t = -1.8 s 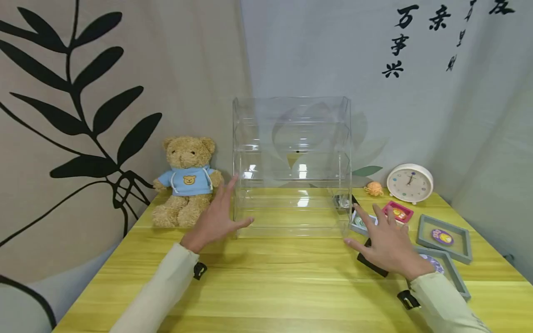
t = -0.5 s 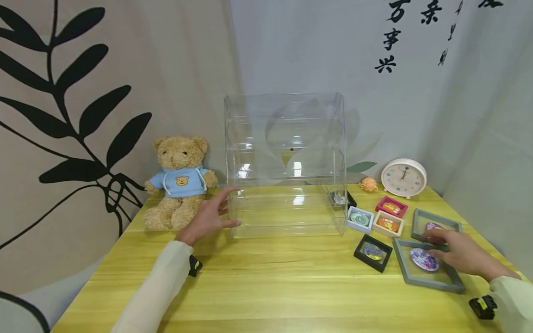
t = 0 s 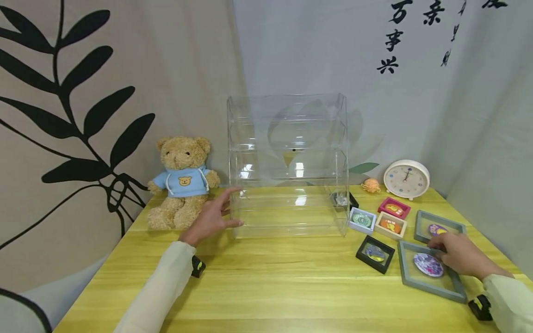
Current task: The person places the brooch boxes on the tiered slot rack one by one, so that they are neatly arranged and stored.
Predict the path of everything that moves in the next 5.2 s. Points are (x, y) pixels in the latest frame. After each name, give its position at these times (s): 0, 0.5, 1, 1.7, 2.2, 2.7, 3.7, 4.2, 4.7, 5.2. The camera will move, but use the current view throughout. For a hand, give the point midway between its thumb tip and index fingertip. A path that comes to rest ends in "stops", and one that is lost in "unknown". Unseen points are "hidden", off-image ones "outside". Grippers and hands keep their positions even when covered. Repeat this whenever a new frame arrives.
gray frame box with purple and white brooch: (429, 266) (411, 242) (390, 214) (332, 131) (307, 99) (279, 108) (266, 100) (269, 99) (252, 98) (252, 97)

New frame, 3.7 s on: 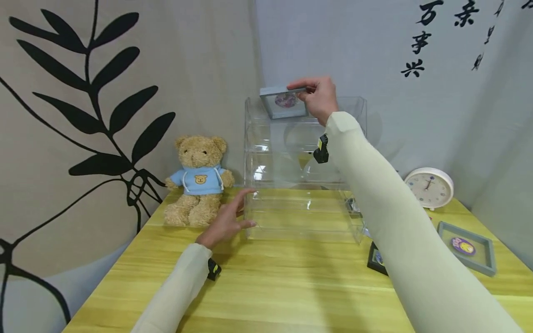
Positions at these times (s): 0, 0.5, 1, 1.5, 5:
gray frame box with purple and white brooch: (285, 102) (287, 100) (271, 99) stops
right hand: (289, 91) (290, 87) (284, 89) (301, 101) unknown

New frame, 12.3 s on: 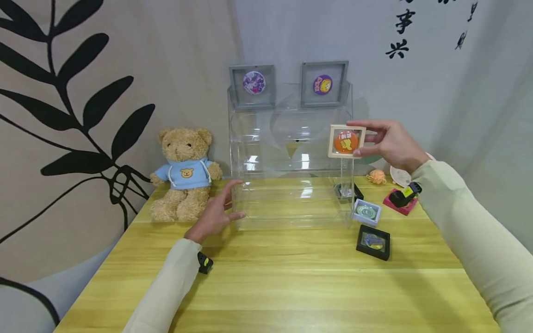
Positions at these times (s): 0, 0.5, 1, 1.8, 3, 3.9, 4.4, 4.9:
cream box with orange brooch: (346, 142) (304, 112) (287, 119) (269, 124) (259, 126) stops
right hand: (345, 140) (304, 111) (285, 118) (270, 120) (288, 122) (369, 231) (371, 242) (364, 234)

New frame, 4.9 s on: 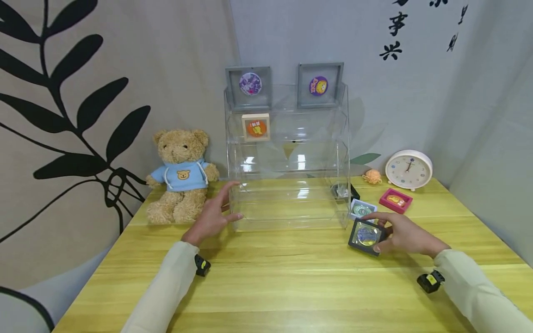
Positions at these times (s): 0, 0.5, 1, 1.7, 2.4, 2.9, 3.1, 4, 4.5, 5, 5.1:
black box with blue and yellow brooch: (367, 236) (365, 231) (350, 203) (309, 123) (284, 124) stops
right hand: (361, 233) (365, 224) (352, 197) (313, 119) (290, 120) (291, 118) (301, 118) (358, 206) (360, 213) (364, 207) (366, 204)

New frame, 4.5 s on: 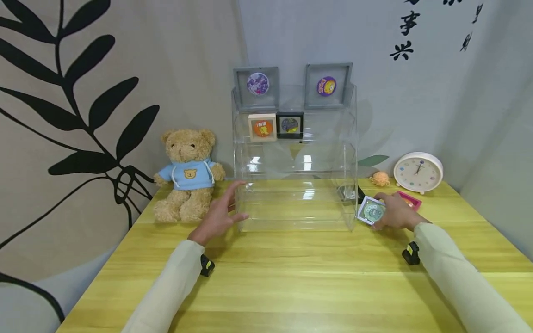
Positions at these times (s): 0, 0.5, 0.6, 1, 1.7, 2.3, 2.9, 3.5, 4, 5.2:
white box with green brooch: (372, 212) (375, 208) (376, 208) (376, 202) (372, 173) (344, 139) (335, 115) (320, 113) (321, 121) (320, 125)
right hand: (367, 215) (371, 210) (373, 206) (376, 198) (373, 168) (346, 134) (335, 110) (322, 107) (323, 113) (383, 150)

